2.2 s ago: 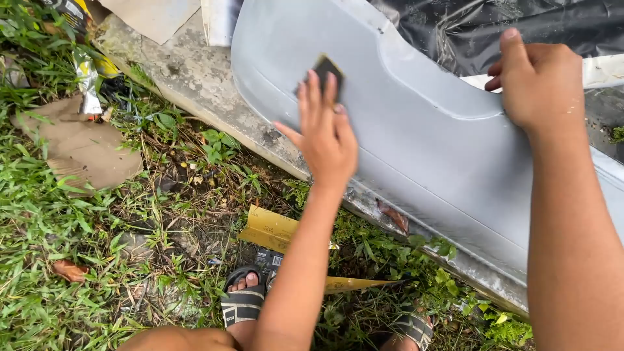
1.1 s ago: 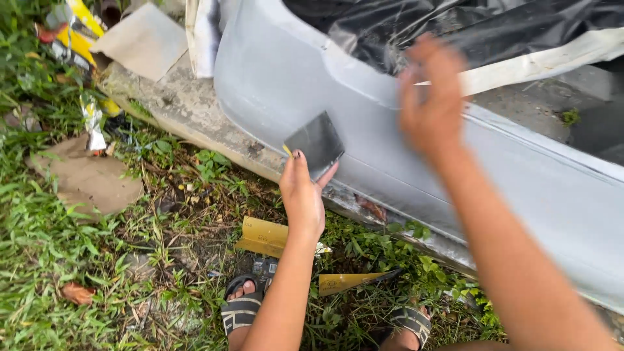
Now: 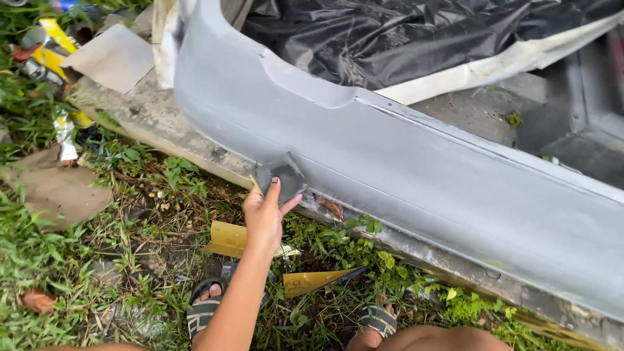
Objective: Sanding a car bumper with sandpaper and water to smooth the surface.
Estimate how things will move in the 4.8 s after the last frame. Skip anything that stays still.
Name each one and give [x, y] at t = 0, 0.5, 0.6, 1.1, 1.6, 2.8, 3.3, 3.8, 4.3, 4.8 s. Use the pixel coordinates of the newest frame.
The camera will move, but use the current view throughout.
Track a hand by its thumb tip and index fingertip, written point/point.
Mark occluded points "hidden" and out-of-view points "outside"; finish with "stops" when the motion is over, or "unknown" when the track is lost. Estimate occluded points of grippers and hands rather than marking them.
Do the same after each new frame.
folded black sandpaper with yellow backing: [280, 178] [257, 170] [252, 168] [210, 172] [156, 175] [133, 181] [157, 162] [234, 129] [219, 59] [233, 76]
left hand: [277, 183]/[277, 178] [254, 172]/[255, 170] [248, 170]/[249, 168] [206, 176]/[207, 174] [149, 179]/[152, 178] [128, 183]/[132, 181] [161, 168]/[159, 160] [244, 144]/[231, 119] [240, 74]/[224, 57] [253, 94]/[238, 73]

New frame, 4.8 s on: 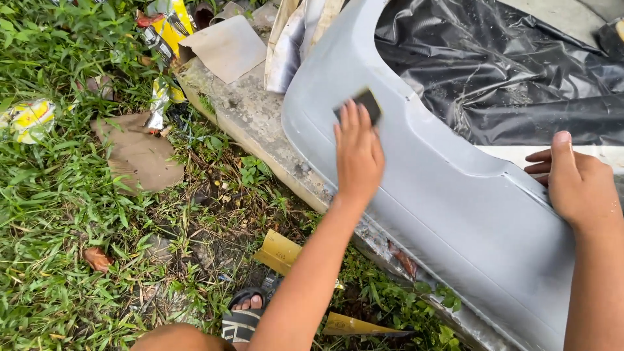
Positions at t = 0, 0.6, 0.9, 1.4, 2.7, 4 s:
folded black sandpaper with yellow backing: [359, 110] [339, 76] [393, 183] [383, 155] [396, 186] [353, 128]
left hand: [374, 135]/[365, 108] [353, 97]/[344, 76] [403, 198]/[395, 171] [400, 177]/[390, 147] [402, 202]/[396, 175] [367, 155]/[358, 127]
right hand: [562, 134]/[525, 169] [585, 130]/[529, 169] [585, 135]/[536, 165] [585, 127]/[527, 167] [597, 129]/[530, 169] [578, 150]/[542, 170]

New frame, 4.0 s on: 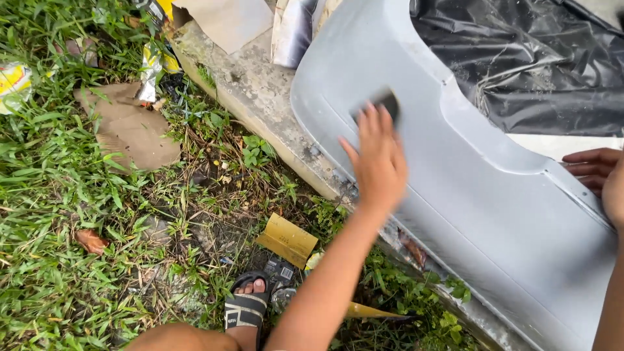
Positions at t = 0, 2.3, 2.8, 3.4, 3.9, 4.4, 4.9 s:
folded black sandpaper with yellow backing: [377, 111] [407, 150] [330, 46] [354, 32] [391, 81] [411, 159] [391, 137]
left hand: [392, 142]/[384, 110] [418, 175]/[406, 147] [351, 81]/[350, 57] [368, 55]/[365, 25] [397, 112]/[398, 77] [417, 179]/[413, 147] [403, 161]/[397, 128]

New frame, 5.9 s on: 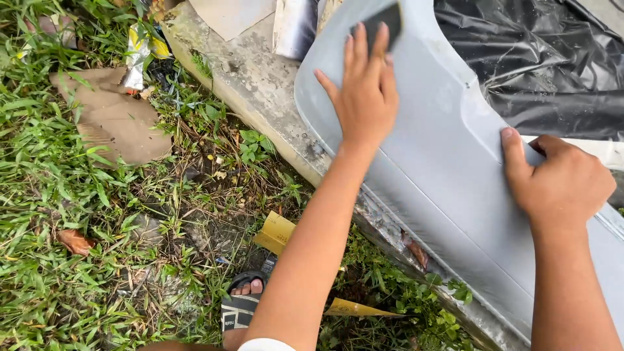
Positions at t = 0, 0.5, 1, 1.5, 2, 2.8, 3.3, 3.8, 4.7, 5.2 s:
folded black sandpaper with yellow backing: [377, 31] [411, 118] [429, 188] [411, 103] [405, 144] [388, 54] [400, 108] [396, 123] [403, 119] [407, 152]
left hand: [389, 67]/[388, 33] [414, 144]/[415, 110] [431, 211]/[430, 179] [422, 128]/[412, 94] [423, 159]/[415, 127] [438, 77]/[397, 37] [451, 138]/[410, 89] [440, 138]/[411, 103] [416, 92]/[397, 53] [423, 135]/[402, 97]
right hand: [511, 133]/[535, 153] [512, 134]/[534, 149] [516, 133]/[531, 157] [524, 134]/[540, 158] [516, 132]/[531, 160] [514, 130]/[530, 154] [510, 132]/[527, 154] [507, 127]/[532, 157] [504, 130]/[525, 156] [503, 130]/[525, 158]

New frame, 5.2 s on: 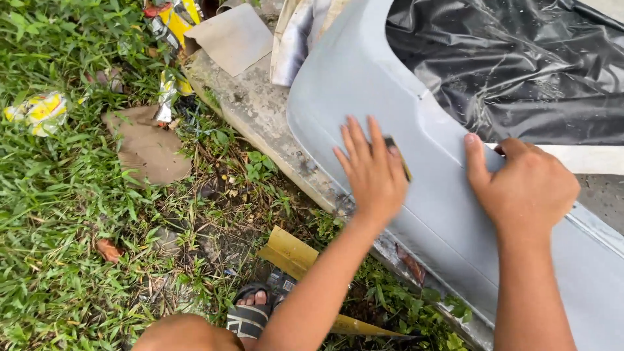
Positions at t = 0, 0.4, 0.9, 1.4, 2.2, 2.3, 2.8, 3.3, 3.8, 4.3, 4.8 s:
folded black sandpaper with yellow backing: [386, 163] [362, 82] [393, 171] [344, 59] [403, 179] stops
left hand: [388, 145]/[366, 112] [354, 66]/[337, 37] [395, 159]/[374, 125] [342, 55]/[333, 32] [397, 143]/[367, 103] [390, 120]/[359, 81] [352, 28]/[349, 22] [350, 91]/[325, 59] [348, 126]/[313, 85] [322, 120]/[297, 102] [341, 143]/[311, 122]
right hand: [474, 137]/[503, 163] [478, 139]/[505, 155] [479, 142]/[509, 171] [479, 135]/[506, 156] [485, 137]/[509, 165] [485, 138]/[510, 169] [486, 140]/[510, 167] [485, 139]/[508, 163] [483, 141]/[509, 175] [486, 140]/[510, 166] [489, 140]/[512, 160]

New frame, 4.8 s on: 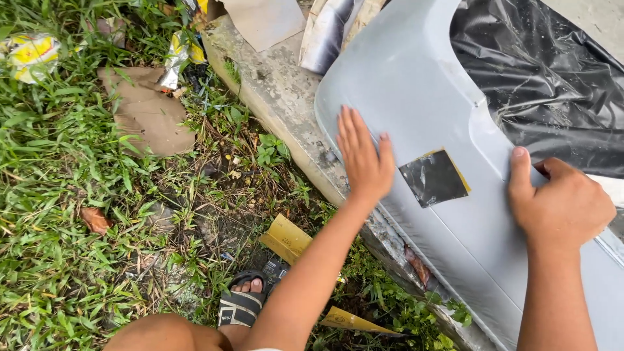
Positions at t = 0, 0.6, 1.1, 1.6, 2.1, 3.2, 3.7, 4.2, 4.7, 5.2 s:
folded black sandpaper with yellow backing: [435, 178] [435, 178] [437, 167] [401, 100] [376, 144] [377, 141] [439, 270] outside outside outside
left hand: [382, 134]/[351, 108] [361, 113]/[330, 92] [457, 231]/[466, 186] [424, 118]/[424, 84] [395, 147]/[369, 118] [375, 165]/[385, 151] [469, 265]/[505, 230] outside outside outside
right hand: [523, 151]/[538, 174] [523, 148]/[537, 182] [523, 148]/[536, 177] [522, 150]/[539, 170] [534, 153]/[541, 175] [526, 149]/[535, 182] [454, 262]/[442, 242] outside outside outside

